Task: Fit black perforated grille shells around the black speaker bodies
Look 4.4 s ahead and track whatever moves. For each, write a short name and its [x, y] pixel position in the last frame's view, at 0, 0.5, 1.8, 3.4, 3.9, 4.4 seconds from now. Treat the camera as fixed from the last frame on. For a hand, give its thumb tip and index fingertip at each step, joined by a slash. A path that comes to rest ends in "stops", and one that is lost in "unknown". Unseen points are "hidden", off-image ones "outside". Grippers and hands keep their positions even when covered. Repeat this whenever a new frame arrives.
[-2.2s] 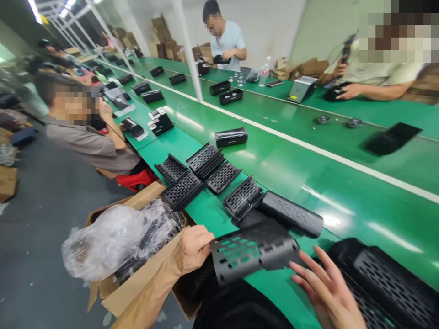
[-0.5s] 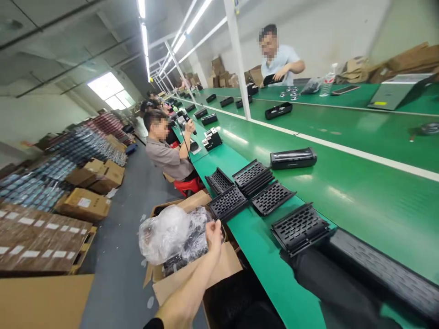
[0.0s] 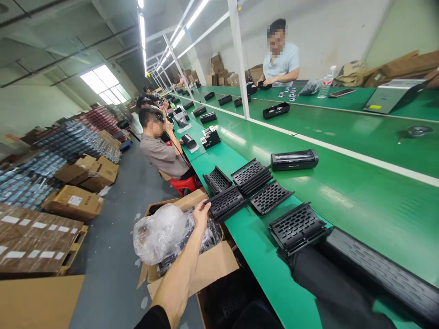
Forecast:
black perforated grille shell: [227, 202] [259, 212] outside hidden outside outside
left hand: [210, 202]/[207, 202] [228, 231]/[232, 228] outside outside outside outside

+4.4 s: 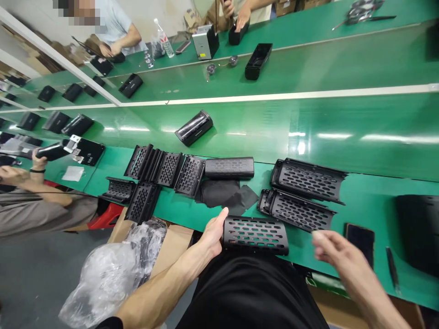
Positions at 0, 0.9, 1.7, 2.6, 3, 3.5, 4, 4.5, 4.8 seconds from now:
black perforated grille shell: [256, 235] [258, 241] hidden [286, 237] [286, 234] [283, 231] [284, 233] hidden hidden
black perforated grille shell: hidden hidden [245, 228] [263, 243] [269, 248] [276, 243] [281, 242] [285, 253] [282, 255]
left hand: [228, 207]/[230, 220] [231, 210]/[235, 222] [224, 204]/[225, 215] [241, 212]/[241, 223] [250, 215]/[248, 227] [260, 226]/[250, 230] [263, 228]/[258, 235] [265, 229]/[254, 238] [264, 230]/[253, 239]
right hand: [311, 234]/[314, 237] [289, 245]/[292, 264] unknown

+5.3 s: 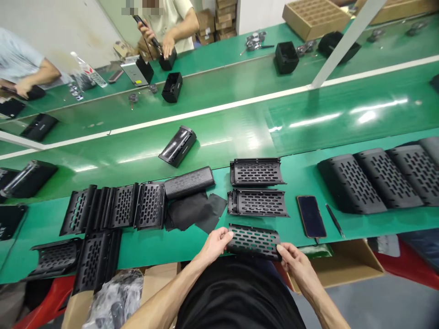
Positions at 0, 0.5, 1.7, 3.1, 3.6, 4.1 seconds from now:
black perforated grille shell: [253, 242] [252, 237] [304, 296] hidden hidden hidden
left hand: [233, 233]/[228, 241] [233, 232]/[227, 238] [284, 264]/[276, 267] unknown
right hand: [278, 243]/[278, 250] [274, 237]/[275, 242] [337, 323]/[316, 305] unknown

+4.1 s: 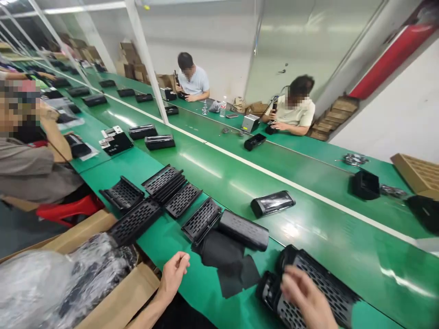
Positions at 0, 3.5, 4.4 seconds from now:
black perforated grille shell: hidden [186, 264] outside
left hand: [187, 254]/[187, 261] [135, 282]/[143, 280] outside/[249, 324]
right hand: [288, 265]/[289, 264] [254, 252]/[226, 257] outside

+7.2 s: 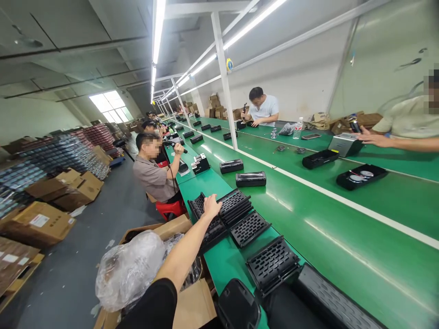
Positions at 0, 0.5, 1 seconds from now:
black perforated grille shell: [232, 204] [231, 197] outside
left hand: [222, 200]/[218, 196] [226, 194]/[223, 191] [285, 323]/outside

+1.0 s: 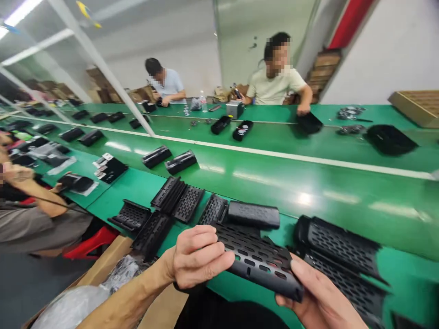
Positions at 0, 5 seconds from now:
left hand: [215, 253]/[225, 260] [259, 250]/[260, 253]

